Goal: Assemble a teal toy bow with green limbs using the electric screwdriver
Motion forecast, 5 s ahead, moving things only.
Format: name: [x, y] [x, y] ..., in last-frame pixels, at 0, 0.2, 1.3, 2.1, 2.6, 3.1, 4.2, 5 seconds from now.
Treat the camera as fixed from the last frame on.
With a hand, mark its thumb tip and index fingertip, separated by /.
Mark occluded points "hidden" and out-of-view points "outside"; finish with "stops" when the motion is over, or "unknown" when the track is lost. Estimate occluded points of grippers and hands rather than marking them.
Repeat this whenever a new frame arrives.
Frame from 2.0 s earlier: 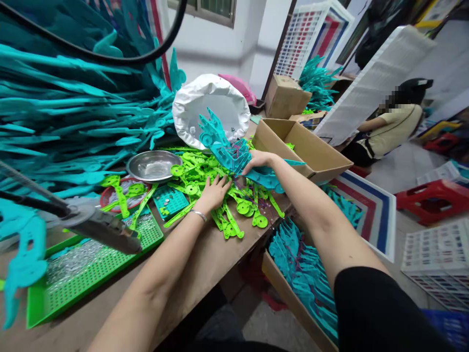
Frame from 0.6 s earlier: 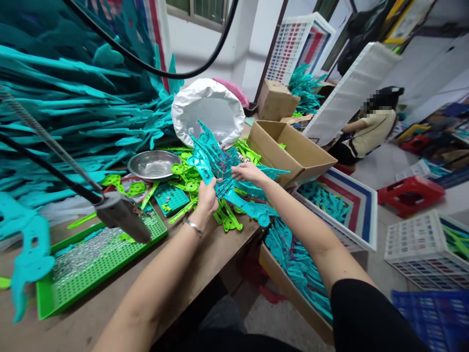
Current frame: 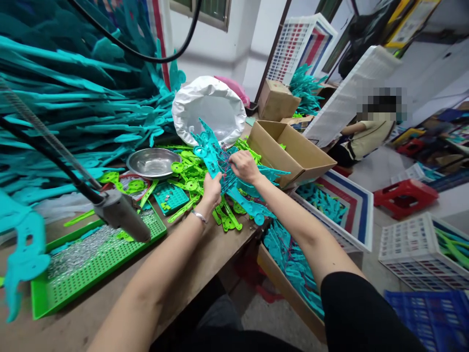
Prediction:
teal bow half with wires: [220, 180] [218, 181] outside [127, 305] [124, 305] [124, 302] [128, 298] [129, 296]
left hand: [223, 169]/[218, 171] [222, 170]/[217, 171] [126, 334]/[140, 298] [119, 326]/[120, 296] [128, 327]/[118, 291] [127, 330]/[116, 292] [124, 325]/[114, 295] [131, 318]/[114, 291]
right hand: [233, 161]/[229, 162] [237, 160]/[233, 162] [187, 298]/[175, 309] [181, 197]/[173, 196] [173, 193]/[170, 196] [169, 197]/[169, 200] [159, 265]/[156, 269] [174, 211]/[168, 208]

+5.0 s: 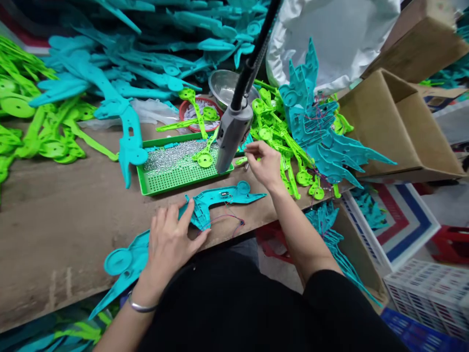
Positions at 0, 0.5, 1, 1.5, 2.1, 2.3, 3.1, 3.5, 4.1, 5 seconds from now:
left hand: [203, 225]/[193, 200] [203, 224]/[193, 201] [200, 219]/[192, 196] [175, 228]/[175, 214] [197, 268]/[197, 272] [186, 280]/[185, 282] [232, 263]/[239, 239] [248, 267]/[257, 246] [247, 291]/[241, 284] [159, 216]/[163, 208]
right hand: [247, 154]/[242, 148] [227, 193]/[226, 188] [228, 205]/[216, 192] [239, 224]/[239, 215] [247, 213]/[243, 212] [248, 211]/[242, 211] [249, 208]/[246, 204] [247, 211]/[245, 205] [248, 211]/[248, 205] [251, 190]/[242, 189]

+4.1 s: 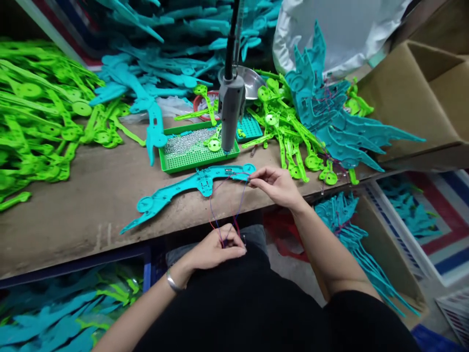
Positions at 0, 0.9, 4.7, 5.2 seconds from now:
teal bow half with wires: [204, 180] [203, 179] [313, 319] [319, 326]
left hand: [246, 253]/[242, 251] [175, 187]/[179, 184] unknown
right hand: [248, 181]/[250, 180] [257, 172]/[249, 171] [287, 299]/[286, 295] [301, 287]/[303, 286]

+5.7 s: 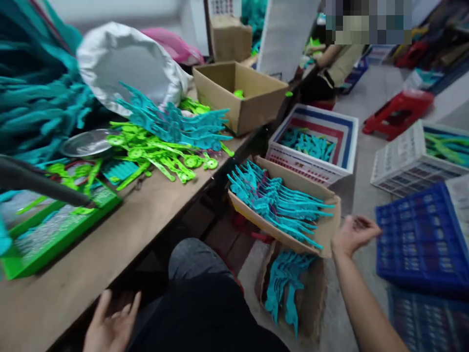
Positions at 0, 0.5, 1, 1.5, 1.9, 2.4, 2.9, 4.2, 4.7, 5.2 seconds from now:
teal bow half with wires: hidden [171, 135] [165, 128] [136, 137] [101, 144] [86, 139] [51, 109] [69, 268] [89, 260] [90, 257]
right hand: [344, 215]/[353, 214] [184, 137]/[183, 135] [182, 124]/[184, 126] [161, 131]/[168, 142] [153, 142]/[142, 129] [158, 128]/[152, 129] [165, 98]/[163, 95] [171, 269]/[156, 259] [122, 168]/[118, 171] [114, 167]/[114, 168]

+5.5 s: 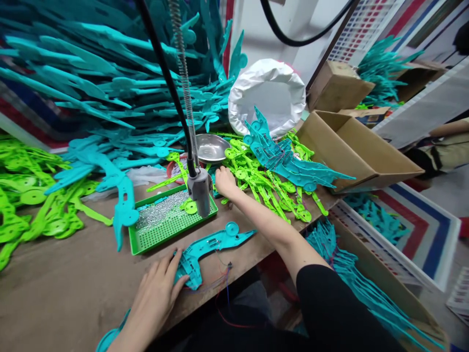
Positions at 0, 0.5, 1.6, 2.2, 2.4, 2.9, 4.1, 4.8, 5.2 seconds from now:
teal bow half with wires: [189, 264] [189, 262] [190, 262] [193, 258] [192, 259] [191, 260] [195, 259] [192, 250] [191, 250]
left hand: [184, 273]/[181, 249] [182, 271]/[181, 248] [185, 277]/[182, 251] [182, 276]/[185, 251] [183, 275]/[185, 252] [182, 274]/[184, 251] [184, 276]/[184, 253] [183, 269]/[184, 244] [222, 327]/[221, 315]
right hand: [220, 176]/[218, 174] [225, 175]/[215, 169] [224, 207]/[218, 208] [217, 238]/[210, 239] [216, 240]/[208, 242] [224, 179]/[216, 178] [216, 235]/[214, 238] [234, 248]/[226, 249] [230, 260]/[224, 259]

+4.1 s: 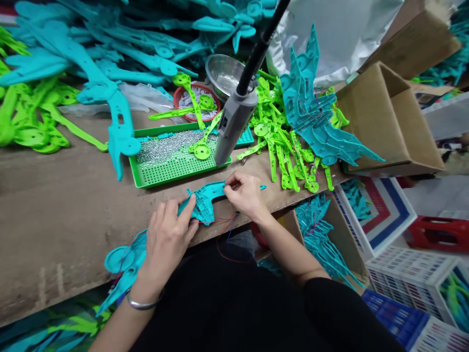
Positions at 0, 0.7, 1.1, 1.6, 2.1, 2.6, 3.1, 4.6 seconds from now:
teal bow half with wires: [202, 203] [198, 194] stops
left hand: [192, 216]/[194, 196] [191, 209]/[193, 187] [223, 258]/[220, 250] [241, 239]/[244, 242] [237, 246]/[239, 245] [97, 257]/[87, 274] [83, 252]/[76, 250] [190, 216]/[196, 214]
right hand: [228, 186]/[225, 188] [246, 201]/[237, 200] [238, 210]/[232, 208] [241, 207]/[234, 207] [233, 214]/[234, 210] [236, 216]/[236, 204] [237, 207]/[236, 200] [210, 210]/[202, 208]

